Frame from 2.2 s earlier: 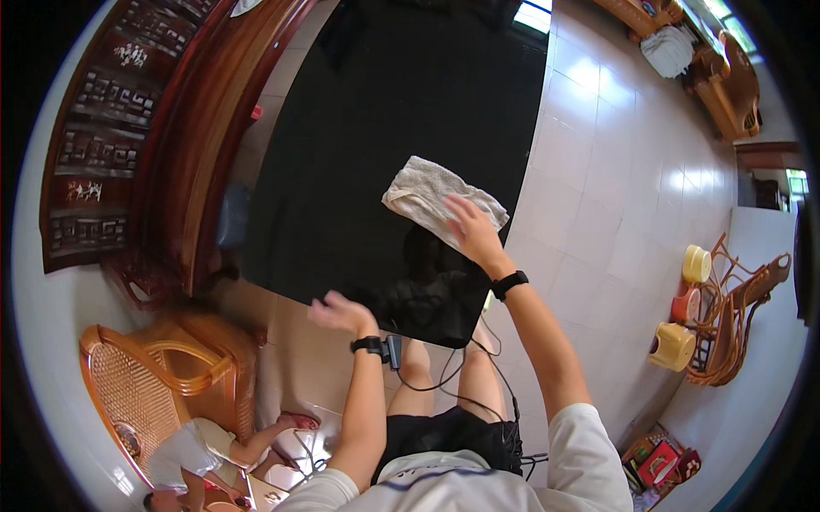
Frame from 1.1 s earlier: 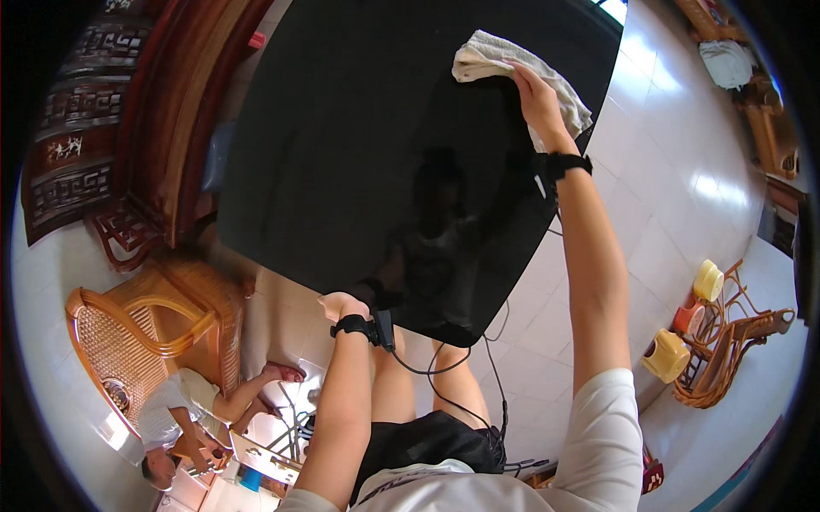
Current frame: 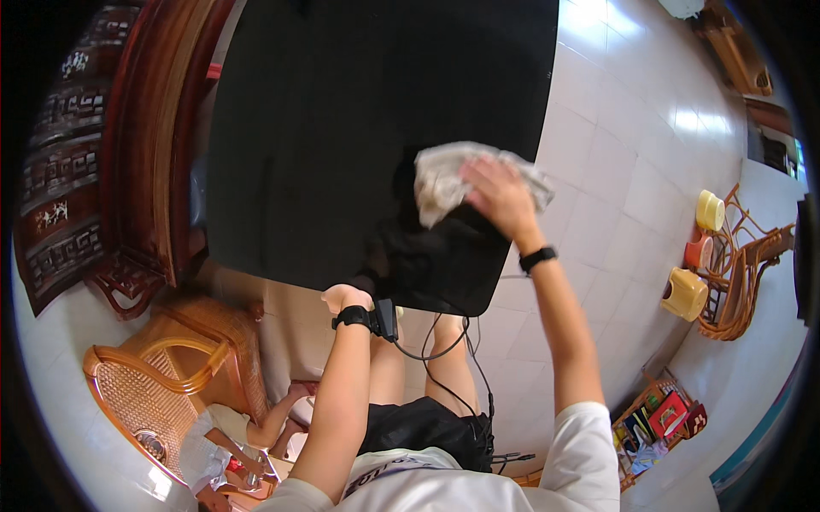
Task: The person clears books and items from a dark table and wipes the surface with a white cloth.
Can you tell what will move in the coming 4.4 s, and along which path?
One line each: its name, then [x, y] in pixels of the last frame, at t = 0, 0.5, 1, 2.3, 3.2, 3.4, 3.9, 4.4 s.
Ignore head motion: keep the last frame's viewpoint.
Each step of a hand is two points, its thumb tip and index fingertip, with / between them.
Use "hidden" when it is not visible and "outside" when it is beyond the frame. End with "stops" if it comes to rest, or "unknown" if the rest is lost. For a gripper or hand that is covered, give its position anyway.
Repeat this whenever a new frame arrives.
white cleaning cloth: [477, 178] [518, 15] [533, 153] [514, 32] [479, 249] [419, 272] [407, 239] [441, 40]
left hand: [329, 293]/[345, 290] [323, 305]/[335, 301] [320, 287]/[334, 282] [323, 302]/[336, 299] [337, 278]/[348, 269] [313, 295]/[327, 289] [302, 309]/[317, 304] [309, 304]/[323, 296]
right hand: [478, 193]/[470, 167] [524, 21]/[523, 8] [566, 175]/[558, 188] [506, 46]/[508, 30] [471, 285]/[471, 285] [413, 307]/[409, 302] [393, 267]/[391, 260] [410, 44]/[412, 34]

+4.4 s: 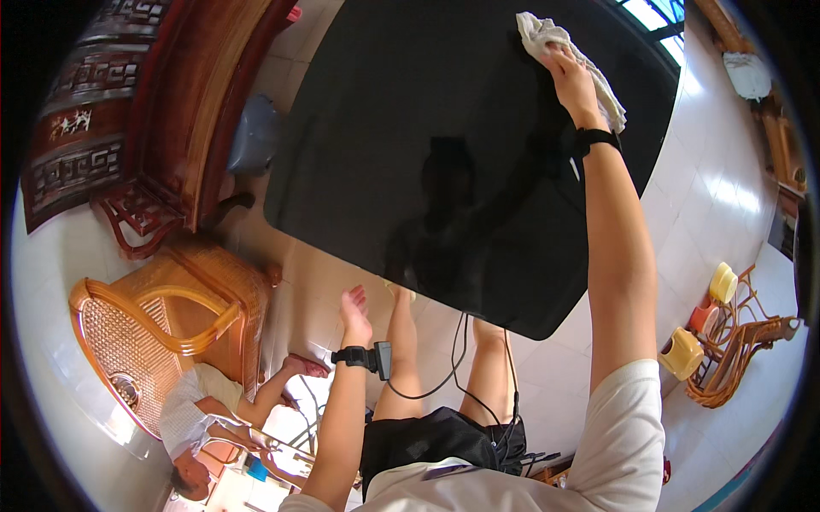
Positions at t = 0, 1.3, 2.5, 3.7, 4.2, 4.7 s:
white cleaning cloth: [571, 64] [333, 193] outside [350, 188] [410, 54] outside
left hand: [344, 287]/[359, 282] [311, 284]/[330, 278] [322, 248]/[333, 241] [306, 231]/[322, 222] [315, 250]/[327, 244] [312, 251]/[326, 247]
right hand: [542, 55]/[543, 45] [323, 243]/[306, 233] outside [326, 224]/[301, 204] [379, 69]/[367, 43] outside

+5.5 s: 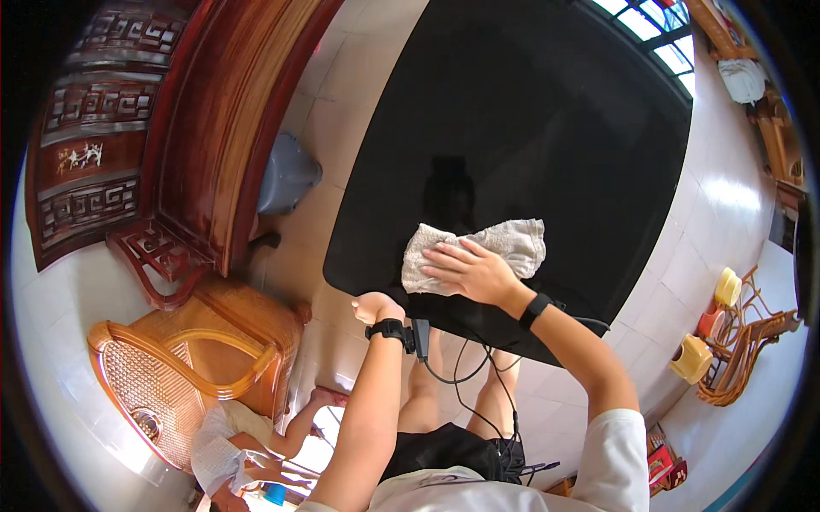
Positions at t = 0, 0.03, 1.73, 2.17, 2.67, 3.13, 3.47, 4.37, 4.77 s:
white cleaning cloth: [473, 255] [481, 252] [543, 90] [541, 106] [502, 164] [531, 65] [542, 58] [384, 255] [457, 59]
left hand: [360, 298]/[370, 294] [360, 299]/[370, 294] [351, 301]/[363, 300] [352, 294]/[364, 289] [364, 287]/[379, 283] [332, 313]/[346, 309] [355, 307]/[370, 303] [363, 312]/[375, 310] [358, 302]/[369, 301]
right hand: [452, 282]/[431, 259] [455, 279]/[433, 257] [515, 94]/[503, 73] [531, 122]/[525, 99] [486, 175]/[469, 158] [530, 47]/[524, 32] [527, 53]/[533, 38] [361, 284]/[339, 277] [429, 59]/[422, 44]

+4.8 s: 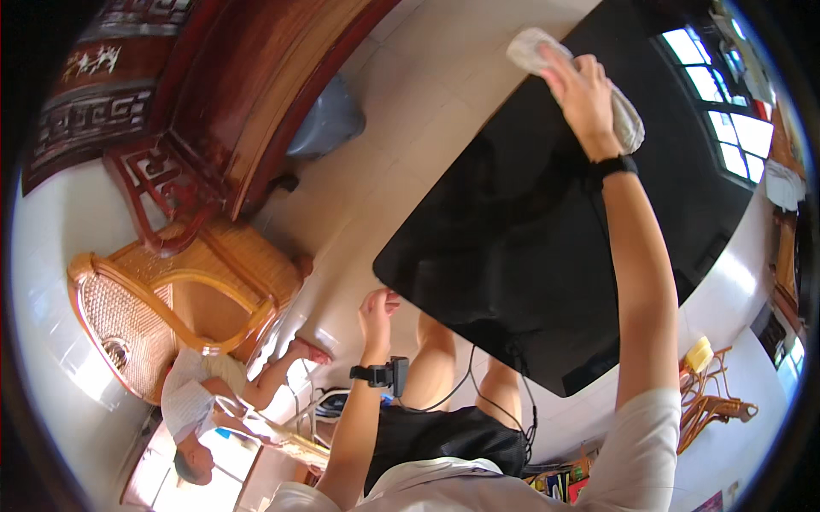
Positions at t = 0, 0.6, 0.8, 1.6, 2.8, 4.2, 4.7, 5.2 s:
white cleaning cloth: [579, 84] [493, 290] [497, 277] [544, 267] [571, 240] [576, 242] [590, 206] [458, 238]
left hand: [382, 288]/[392, 287] [343, 271]/[348, 260] [359, 274]/[365, 266] [372, 273]/[381, 266] [380, 316]/[388, 309] [394, 314]/[403, 309] [350, 304]/[364, 303] [347, 316]/[362, 313]
right hand: [551, 70]/[550, 50] [478, 323]/[449, 309] [477, 298]/[450, 289] [527, 295]/[513, 284] [557, 233]/[577, 214] [570, 263]/[591, 238] [571, 189]/[579, 169] [440, 268]/[425, 264]

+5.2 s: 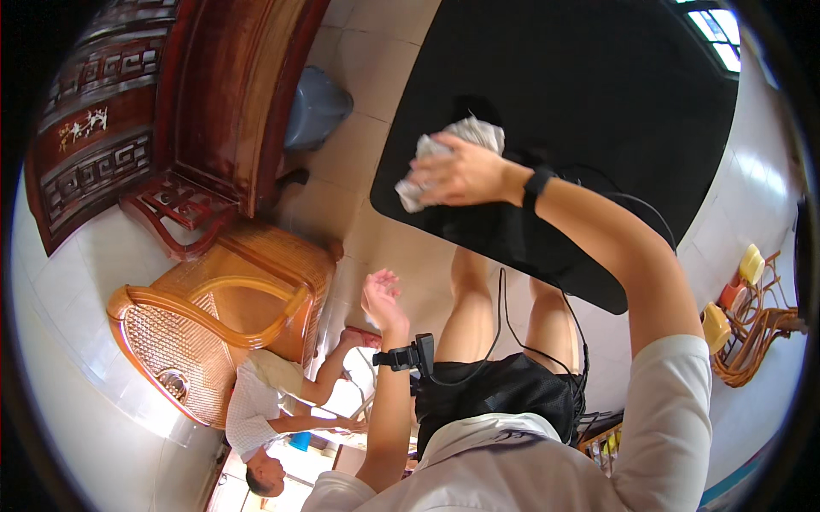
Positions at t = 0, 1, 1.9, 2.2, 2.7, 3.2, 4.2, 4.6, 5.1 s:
white cleaning cloth: [451, 160] [452, 165] [670, 149] [659, 141] [582, 251] [663, 262] [611, 293] [655, 281] [667, 265]
left hand: [369, 272]/[384, 267] [378, 256]/[398, 249] [470, 268]/[490, 266] [447, 265]/[469, 263] [461, 273]/[482, 271] [493, 274]/[513, 274] [487, 273]/[505, 273] [527, 269]/[543, 271] [660, 288]/[647, 252]
right hand: [443, 194]/[426, 193] [434, 197]/[408, 198] [668, 146]/[677, 125] [651, 134]/[657, 117] [574, 266]/[562, 259] [667, 267]/[662, 258] [594, 323]/[579, 318] [662, 292]/[655, 284] [687, 272]/[689, 251]

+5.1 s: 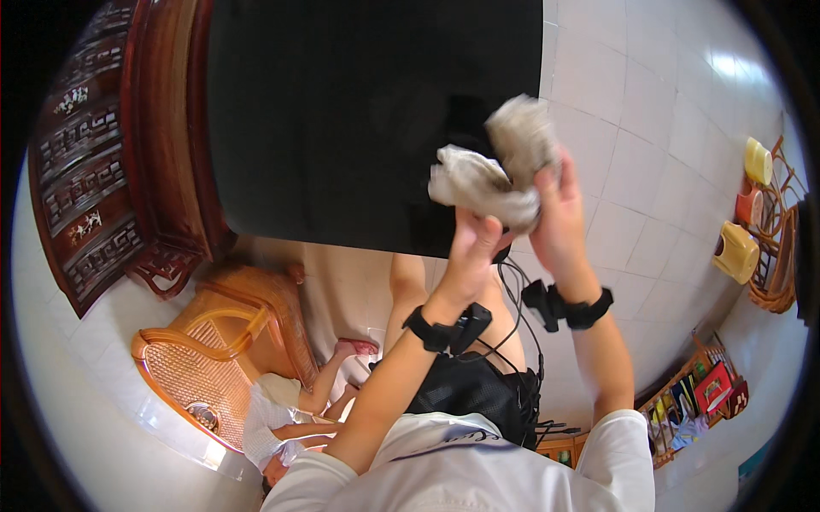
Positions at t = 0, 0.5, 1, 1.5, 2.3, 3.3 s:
white cleaning cloth: [500, 173] [493, 277] [444, 218] [459, 66] [494, 193] outside
left hand: [483, 207]/[477, 170] [470, 233]/[504, 239] [378, 226]/[400, 223] [339, 222]/[363, 217] unknown
right hand: [541, 168]/[538, 137] [488, 328]/[485, 277] [442, 238]/[440, 220] [475, 69]/[465, 51] [504, 199]/[482, 191] outside

